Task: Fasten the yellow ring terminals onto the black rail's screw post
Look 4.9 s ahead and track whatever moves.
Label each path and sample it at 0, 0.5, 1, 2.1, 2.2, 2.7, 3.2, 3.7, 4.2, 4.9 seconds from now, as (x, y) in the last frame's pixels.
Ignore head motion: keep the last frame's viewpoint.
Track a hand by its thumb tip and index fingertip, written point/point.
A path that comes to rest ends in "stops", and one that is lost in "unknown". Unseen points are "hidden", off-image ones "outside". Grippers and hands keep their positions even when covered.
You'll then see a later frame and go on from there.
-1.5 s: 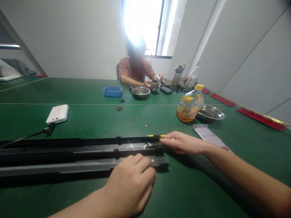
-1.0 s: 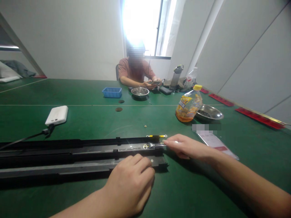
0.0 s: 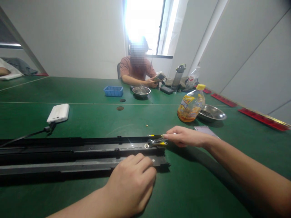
small silver wrench: (162, 139) (162, 141) (163, 144) (162, 144) (163, 144) (166, 139) (162, 141) (163, 144) (163, 145) (162, 143)
right hand: (162, 137)/(173, 144) (162, 139)/(173, 145) (163, 144)/(176, 150) (160, 142)/(175, 148) (160, 144)/(175, 151) (167, 137)/(180, 143) (161, 139)/(174, 141) (162, 142)/(177, 148) (162, 142)/(176, 151) (160, 141)/(160, 145)

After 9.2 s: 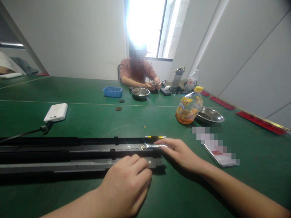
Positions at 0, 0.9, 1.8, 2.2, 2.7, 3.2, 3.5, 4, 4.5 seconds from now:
right hand: (159, 146)/(153, 146) (160, 146)/(154, 145) (163, 145)/(157, 147) (161, 145)/(155, 146) (161, 133)/(162, 136) (161, 135)/(161, 136) (162, 145)/(163, 149) (160, 138)/(164, 144) (158, 136)/(163, 142)

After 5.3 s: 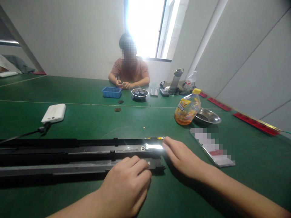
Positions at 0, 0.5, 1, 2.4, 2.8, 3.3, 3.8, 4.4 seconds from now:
right hand: (162, 144)/(165, 151) (159, 136)/(164, 142) (158, 137)/(163, 143) (157, 136)/(162, 142) (158, 139)/(163, 146) (158, 148)/(157, 150) (159, 145)/(155, 146) (161, 149)/(158, 152)

